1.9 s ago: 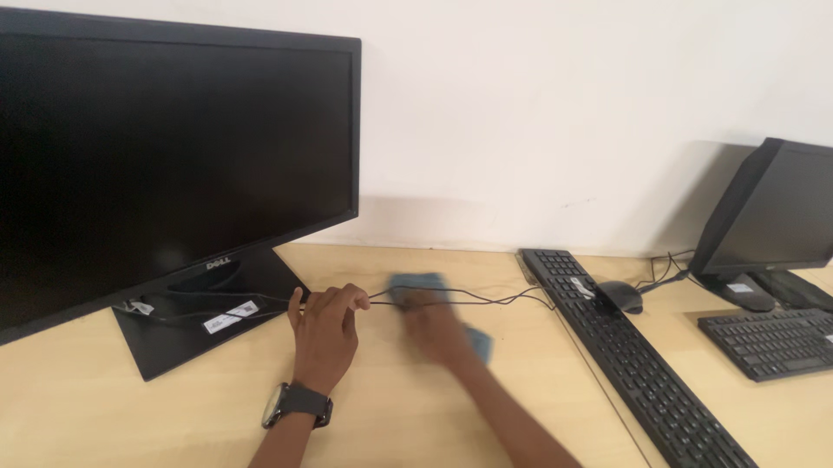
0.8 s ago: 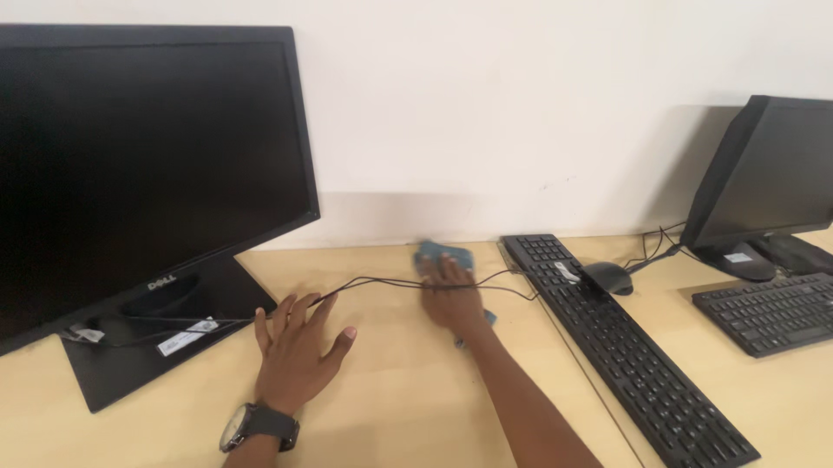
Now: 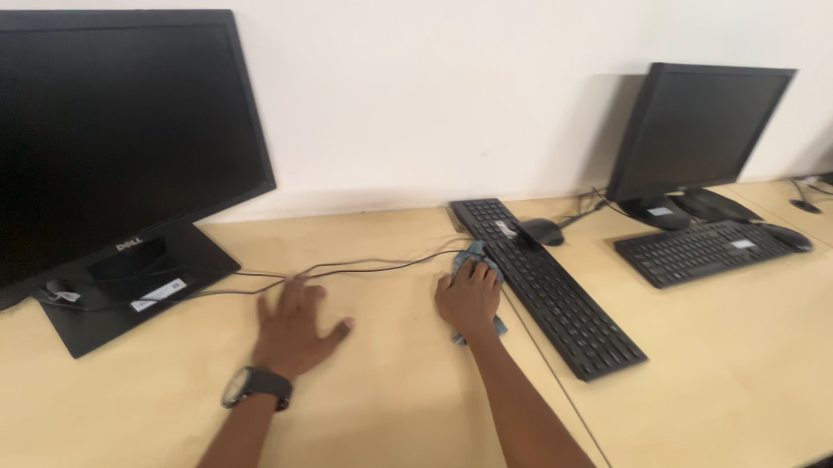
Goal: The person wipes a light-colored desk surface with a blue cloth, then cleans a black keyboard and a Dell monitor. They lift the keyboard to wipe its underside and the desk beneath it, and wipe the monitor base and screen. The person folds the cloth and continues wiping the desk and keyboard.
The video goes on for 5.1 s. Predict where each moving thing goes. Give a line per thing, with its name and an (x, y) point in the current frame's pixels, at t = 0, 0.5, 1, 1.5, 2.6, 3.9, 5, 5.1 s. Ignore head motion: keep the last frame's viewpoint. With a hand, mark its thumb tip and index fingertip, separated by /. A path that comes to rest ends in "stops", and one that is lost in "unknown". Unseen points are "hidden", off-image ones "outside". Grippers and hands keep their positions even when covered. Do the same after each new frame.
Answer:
blue checked cloth: (478, 278) (517, 347) (634, 389) (671, 349) outside outside outside outside
left hand: (349, 323)/(318, 289) (528, 364)/(483, 324) (664, 435)/(598, 364) (554, 296)/(543, 321) outside/(774, 445) outside outside outside
right hand: (447, 277)/(472, 263) (475, 395)/(502, 330) (615, 435)/(618, 385) (678, 397)/(674, 353) outside outside outside outside

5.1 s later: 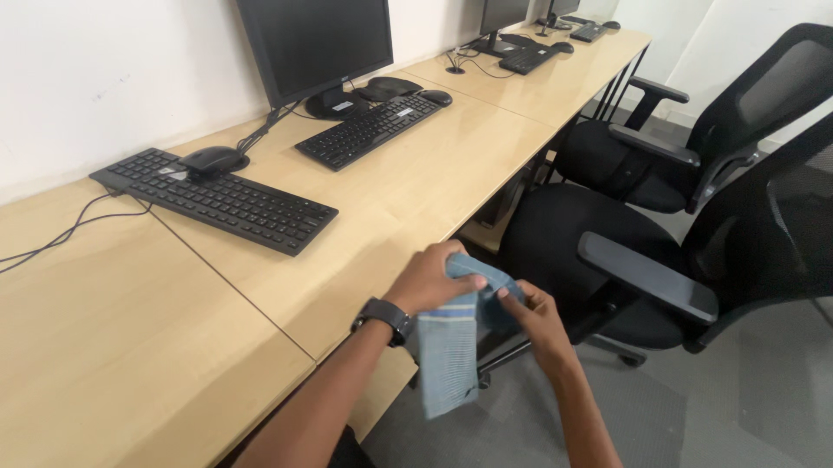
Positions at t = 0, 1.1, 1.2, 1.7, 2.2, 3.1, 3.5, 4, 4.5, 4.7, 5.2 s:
blue checked cloth: (456, 331) (498, 322) (492, 325) (487, 314) (481, 314) (504, 279) (474, 302) (488, 309) (461, 299) (431, 293) (379, 289)
left hand: (483, 283)/(465, 268) (455, 298)/(431, 230) (442, 287)/(436, 234) (435, 277)/(447, 252) (437, 285)/(436, 267) (447, 284)/(443, 263) (456, 295)/(452, 295) (449, 298)/(460, 301) (441, 309)/(444, 269) (431, 305)/(422, 246) (334, 265)/(323, 227)
right hand: (499, 294)/(499, 303) (530, 294)/(557, 262) (539, 300)/(560, 264) (542, 300)/(533, 285) (537, 305)/(529, 289) (593, 289)/(533, 280) (483, 299)/(476, 285) (508, 296)/(496, 298) (473, 314)/(486, 258) (432, 345)/(433, 263) (332, 318)/(347, 274)

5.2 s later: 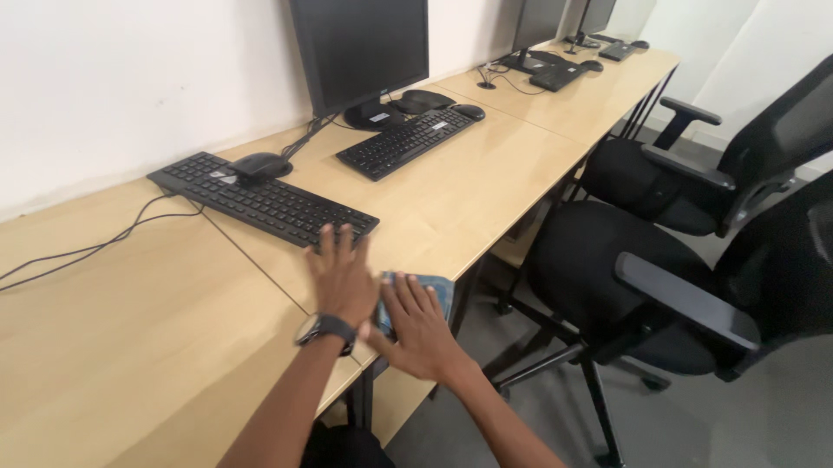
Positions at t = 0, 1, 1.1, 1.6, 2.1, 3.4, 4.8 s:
blue checked cloth: (419, 299) (363, 317) (376, 309) (440, 268) (417, 227) (225, 315) (278, 214)
black keyboard: (263, 202) (275, 209) (273, 208) (276, 206) (294, 203) (138, 275) (103, 309)
left hand: (373, 272)/(365, 234) (356, 244)/(341, 224) (359, 247)/(345, 228) (350, 235)/(326, 224) (342, 238)/(311, 225) (214, 291)/(213, 278) (242, 214)/(214, 192)
right hand: (373, 325)/(388, 281) (323, 358)/(331, 311) (346, 341)/(353, 299) (405, 283)/(423, 246) (434, 211)/(427, 201) (215, 360)/(197, 327) (264, 240)/(261, 215)

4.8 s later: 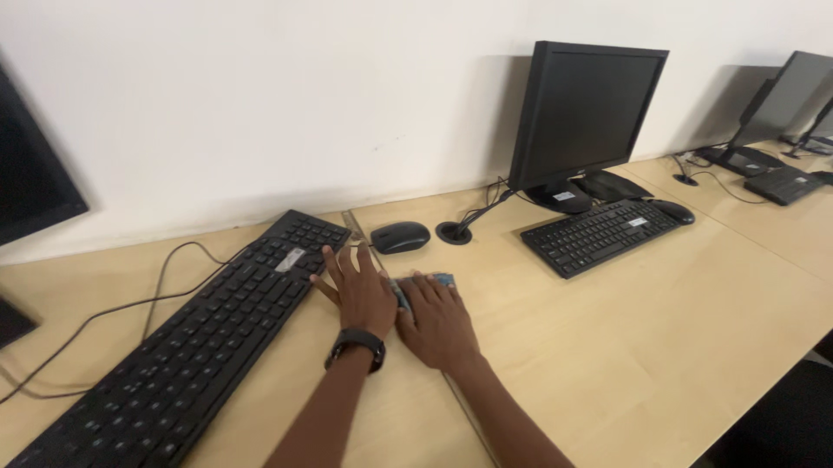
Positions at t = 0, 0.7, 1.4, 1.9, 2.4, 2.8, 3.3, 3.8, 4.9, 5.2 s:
blue checked cloth: (424, 286) (416, 250) (411, 214) (426, 221) (445, 234) (428, 231) (434, 230) (443, 231) (442, 212) (433, 222)
black wired mouse: (400, 237) (379, 216) (346, 207) (346, 209) (343, 219) (347, 218) (344, 219) (345, 221) (314, 220) (314, 220)
left hand: (383, 273)/(362, 244) (390, 232)/(345, 227) (364, 221)/(327, 225) (367, 224)/(324, 220) (354, 240)/(331, 213) (345, 248)/(333, 213) (350, 247)/(339, 215) (351, 248)/(337, 214) (395, 236)/(393, 212) (411, 235)/(396, 213)
right hand: (403, 313)/(405, 282) (387, 277)/(387, 258) (402, 221)/(402, 211) (405, 230)/(414, 222) (403, 231)/(403, 214) (386, 231)/(380, 220) (394, 226)/(386, 215) (407, 225)/(416, 215) (422, 218)/(432, 202) (404, 244)/(401, 218)

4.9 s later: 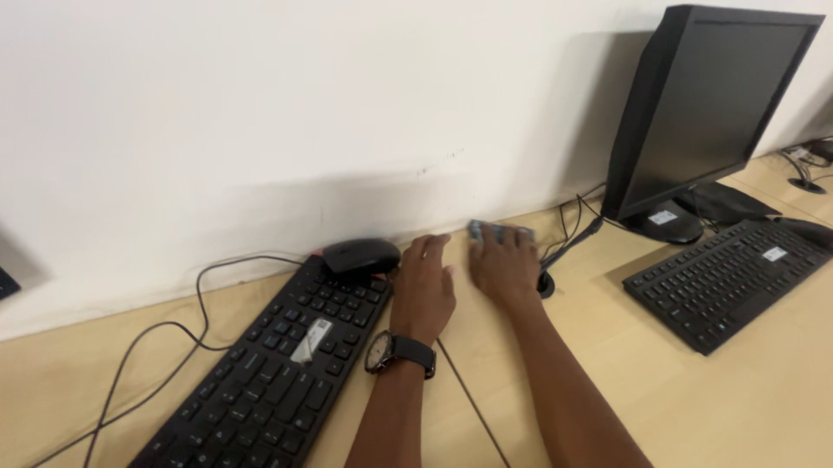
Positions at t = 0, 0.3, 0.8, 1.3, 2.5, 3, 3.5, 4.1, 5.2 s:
blue checked cloth: (501, 234) (491, 247) (472, 272) (539, 407) outside outside outside outside hidden
black keyboard: (258, 386) (258, 386) (258, 386) (258, 386) (229, 383) (179, 423) outside outside outside
left hand: (448, 271)/(445, 240) (470, 272)/(448, 240) (497, 308)/(453, 267) outside/(520, 422) outside outside outside unknown
right hand: (476, 242)/(488, 221) (455, 276)/(451, 241) (454, 317)/(457, 264) (510, 463)/(515, 390) outside outside outside outside unknown

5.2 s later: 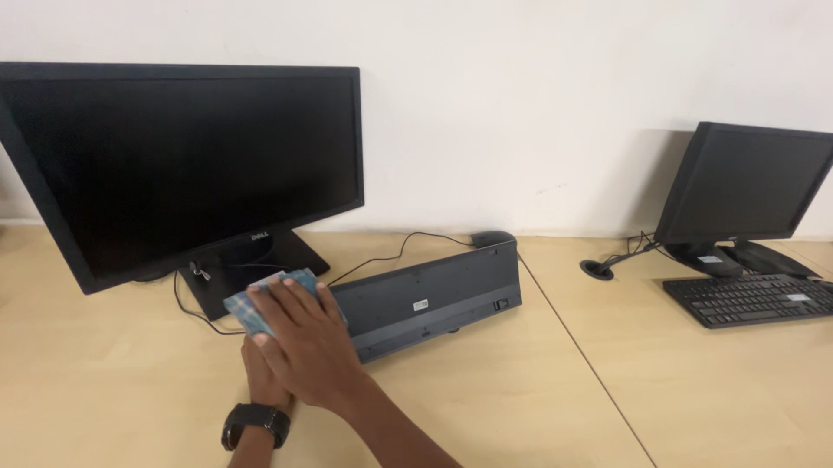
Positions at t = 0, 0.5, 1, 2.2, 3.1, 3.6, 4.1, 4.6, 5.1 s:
blue checked cloth: (277, 303) (386, 287) (494, 263) (484, 273) (331, 357) (322, 319) (501, 313) (310, 355) (303, 328)
black keyboard: (397, 304) (395, 306) (392, 311) (377, 314) (411, 326) (409, 342) (397, 339) (409, 336) (416, 339)
left hand: (290, 326)/(288, 322) (269, 303)/(282, 323) (279, 304)/(289, 316) (307, 309)/(292, 309) (284, 300)/(296, 318) (245, 295)/(275, 325) (241, 295)/(258, 334) (250, 294)/(274, 323) (251, 298)/(282, 323)
right hand: (262, 336)/(258, 292) (382, 309)/(383, 272) (490, 268)/(513, 244) (471, 283)/(496, 254) (323, 383)/(321, 332) (305, 347)/(309, 296) (495, 321)/(512, 286) (294, 396)/(301, 337) (288, 339)/(287, 290)

